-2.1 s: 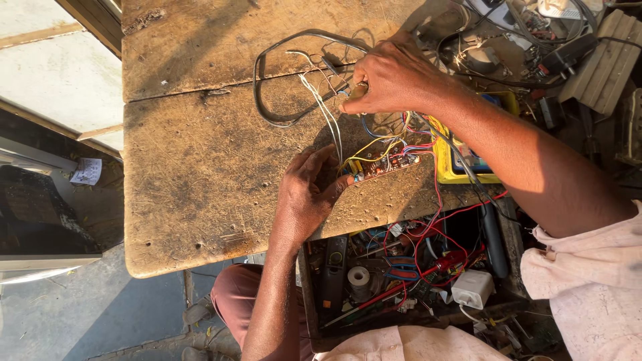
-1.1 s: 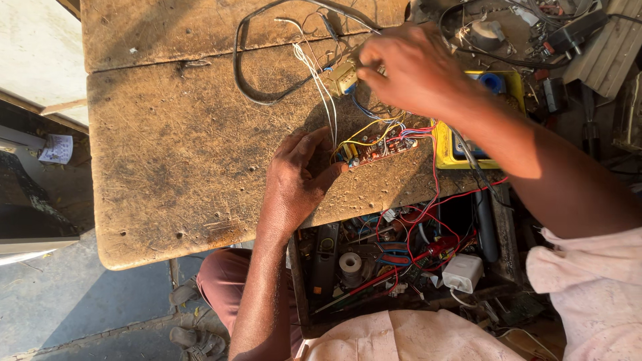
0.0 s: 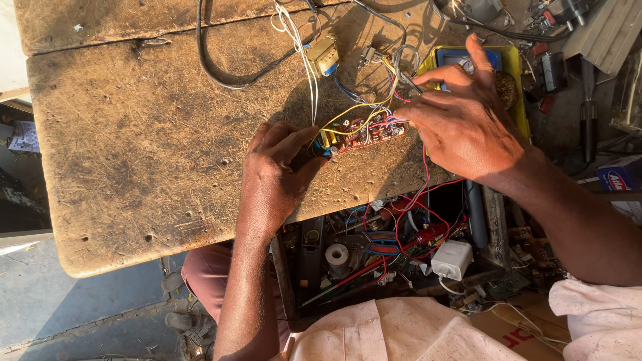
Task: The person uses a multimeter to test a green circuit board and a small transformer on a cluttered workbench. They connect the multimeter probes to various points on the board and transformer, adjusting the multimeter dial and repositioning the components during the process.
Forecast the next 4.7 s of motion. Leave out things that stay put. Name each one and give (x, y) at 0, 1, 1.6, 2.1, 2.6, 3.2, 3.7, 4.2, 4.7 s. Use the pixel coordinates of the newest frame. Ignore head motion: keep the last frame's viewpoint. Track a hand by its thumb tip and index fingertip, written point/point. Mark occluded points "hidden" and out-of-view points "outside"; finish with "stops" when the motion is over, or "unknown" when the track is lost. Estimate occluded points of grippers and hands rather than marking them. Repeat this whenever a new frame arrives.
green circuit board: (365, 136) (364, 132) (358, 135) (352, 144) (353, 143) (353, 142) (357, 140) (360, 146) (354, 148)
left hand: (325, 162)/(316, 131) (325, 156)/(313, 125) (324, 151)/(318, 127) (311, 141)/(295, 121) (306, 138)/(294, 119) (306, 137)/(293, 118) (318, 151)/(306, 131) (325, 174)/(318, 141) (328, 179)/(319, 145)
right hand: (415, 122)/(401, 114) (405, 140)/(400, 117) (399, 136)/(396, 115) (408, 131)/(398, 115) (407, 133)/(400, 111) (401, 143)/(398, 124) (404, 133)/(407, 136) (401, 139)/(410, 148) (400, 141)/(408, 150)

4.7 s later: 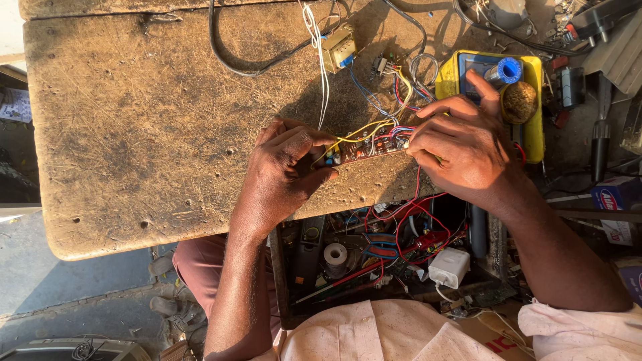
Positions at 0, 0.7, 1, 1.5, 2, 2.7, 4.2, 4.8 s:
green circuit board: (367, 148) (364, 148) (364, 143) (355, 147) (355, 145) (355, 144) (354, 138) (369, 118)
left hand: (338, 179)/(333, 142) (337, 178)/(331, 140) (331, 160)/(318, 126) (323, 137)/(293, 99) (320, 137)/(298, 107) (321, 138)/(297, 106) (315, 129)/(290, 104) (328, 109)/(307, 105)
right hand: (414, 145)/(421, 155) (414, 150)/(419, 153) (414, 148)/(417, 138) (410, 147)/(401, 137) (406, 144)/(403, 135) (407, 143)/(405, 132) (403, 141)/(404, 125) (417, 120)/(419, 112)

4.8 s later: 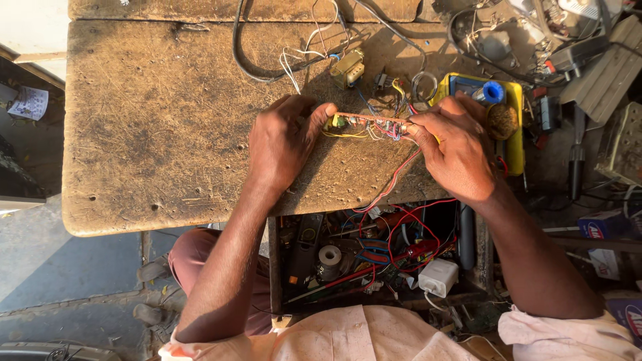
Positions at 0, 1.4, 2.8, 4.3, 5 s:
green circuit board: (369, 122) (352, 148) (360, 155) (353, 154) (354, 154)
round yellow flux tin: (502, 120) (502, 120) (502, 120) (503, 118) (551, 135)
left hand: (334, 110)/(315, 108) (309, 135)/(310, 120) (326, 146)/(315, 124) (317, 126)/(305, 113) (322, 129)/(311, 115)
right hand: (412, 128)/(414, 121) (398, 163)/(401, 143) (404, 163)/(405, 135) (507, 142)/(516, 140) (544, 143)/(583, 133)

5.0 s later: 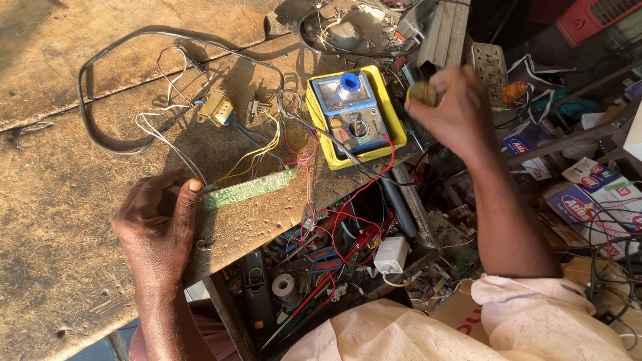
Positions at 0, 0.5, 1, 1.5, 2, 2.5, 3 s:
grey power cord with plug: (241, 54) (241, 54) (241, 54) (241, 54) (241, 54) (241, 54) (285, 115)
left hand: (198, 184)/(183, 174) (198, 184)/(182, 174) (200, 184)/(184, 175) (200, 186)/(185, 176) (200, 185)/(186, 176) (201, 182)/(193, 175) (183, 180)/(174, 171)
right hand: (414, 108)/(439, 88) (359, 129)/(374, 125) (355, 128)/(361, 119) (358, 127)/(354, 126) (363, 126)/(351, 123) (432, 166)/(429, 158) (430, 211)/(421, 181)

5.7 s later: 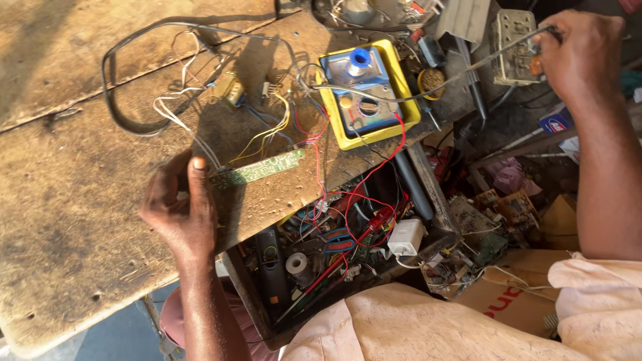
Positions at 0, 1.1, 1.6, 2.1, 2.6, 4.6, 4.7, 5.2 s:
grey power cord with plug: (301, 82) hidden hidden hidden hidden hidden hidden (272, 105)
red multimeter probe lead: (351, 198) (351, 198) (345, 207) (357, 226) (359, 242) (441, 266) (440, 257) (424, 235)
left hand: (197, 158)/(190, 152) (185, 169)/(178, 161) (303, 247)/(291, 240) (360, 242)/(351, 230) (353, 221)/(350, 244) (370, 263)/(373, 251) (374, 261)/(376, 253) (377, 265)/(379, 242)

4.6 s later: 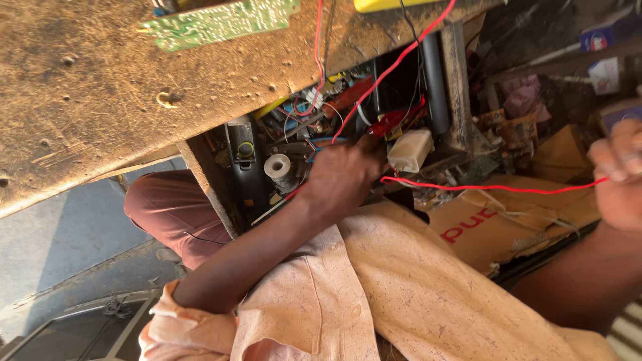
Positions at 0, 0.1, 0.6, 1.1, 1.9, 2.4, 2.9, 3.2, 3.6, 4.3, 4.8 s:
red multimeter probe lead: (441, 188) (441, 179) (421, 165) (146, 218) (207, 166) (208, 246) (170, 188) (224, 200) (269, 218) (232, 226) (266, 242)
black multimeter probe lead: (417, 60) (417, 60) (417, 60) (417, 60) (316, 193) (283, 167) (348, 147) (388, 163) (316, 150) (291, 121) (290, 139)
left hand: (364, 176)/(370, 162) (369, 174)/(372, 164) (378, 181)/(385, 153) (335, 202)/(340, 165) (266, 178)/(268, 140) (251, 136)/(253, 106) (312, 231)/(314, 212) (227, 218)/(225, 189) (111, 184)/(82, 156) (160, 147)/(161, 122) (276, 165)/(274, 133)
right hand: outside outside/(639, 145) outside/(614, 111) (391, 169)/(396, 138) (300, 212)/(283, 172) (286, 214)/(257, 182) (363, 107)/(347, 100) (450, 126)/(453, 114) (440, 123)/(439, 118) (386, 141)/(382, 115) (317, 138)/(320, 118)

